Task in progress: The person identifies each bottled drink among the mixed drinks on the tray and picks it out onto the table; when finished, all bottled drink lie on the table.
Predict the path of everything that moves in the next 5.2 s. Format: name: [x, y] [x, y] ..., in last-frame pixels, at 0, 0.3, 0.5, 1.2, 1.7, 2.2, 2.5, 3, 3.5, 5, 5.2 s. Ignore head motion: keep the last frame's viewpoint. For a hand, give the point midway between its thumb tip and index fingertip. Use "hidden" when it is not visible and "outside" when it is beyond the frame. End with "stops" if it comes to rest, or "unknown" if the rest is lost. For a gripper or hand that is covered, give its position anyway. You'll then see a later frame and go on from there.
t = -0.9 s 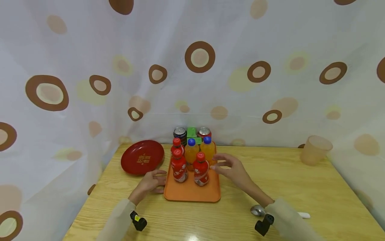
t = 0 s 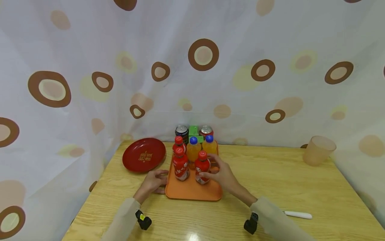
red bottle with red cap: [203, 168] [202, 168] [205, 169] [232, 152] [249, 142] [261, 143] [271, 143] stops
right hand: [207, 162] [206, 162] [209, 162] [239, 143] [254, 135] [264, 136] [274, 137] [275, 138] [276, 138] [228, 140] [221, 139]

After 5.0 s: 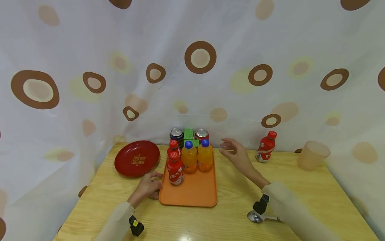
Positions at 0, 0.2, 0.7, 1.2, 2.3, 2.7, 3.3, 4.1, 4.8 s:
orange soda bottle with blue cap: [205, 157] [205, 157] [205, 156] [205, 156] [205, 167] [217, 167] [238, 147] stops
right hand: [224, 143] [217, 143] [209, 146] [209, 147] [211, 155] [225, 155] [243, 140] stops

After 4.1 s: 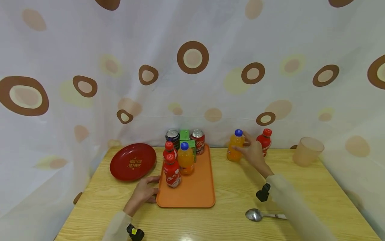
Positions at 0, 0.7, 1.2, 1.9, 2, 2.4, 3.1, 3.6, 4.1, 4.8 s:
right hand: [240, 138] [240, 137] [240, 136] [239, 136] [239, 137] [241, 126] [228, 130] [216, 136] [202, 149] [179, 160]

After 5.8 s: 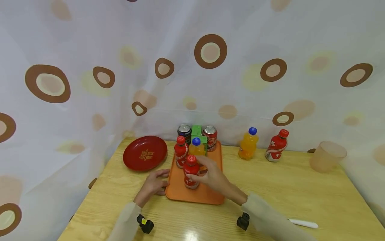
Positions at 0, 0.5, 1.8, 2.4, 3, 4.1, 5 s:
red bottle with red cap: [191, 173] [196, 173] [233, 161] [261, 164] [285, 164] [283, 160] [283, 161]
right hand: [192, 165] [200, 166] [239, 155] [267, 157] [287, 157] [286, 154] [288, 138]

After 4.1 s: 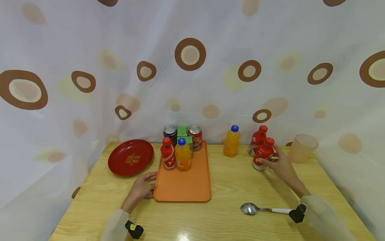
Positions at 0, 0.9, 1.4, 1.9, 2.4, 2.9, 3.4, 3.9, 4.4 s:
right hand: [266, 148] [266, 134] [247, 132] [231, 131] [213, 133] [198, 138] [189, 143] [186, 146] [190, 152]

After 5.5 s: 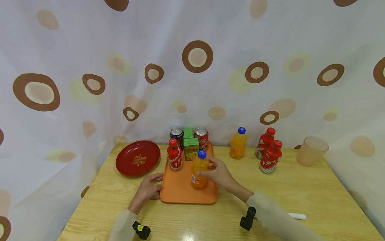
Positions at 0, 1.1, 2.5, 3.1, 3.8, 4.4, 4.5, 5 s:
orange soda bottle with blue cap: [200, 170] [225, 156] [247, 154] stops
right hand: [203, 164] [230, 147] [249, 146] [249, 145] [243, 135] [221, 138] [216, 138] [193, 136]

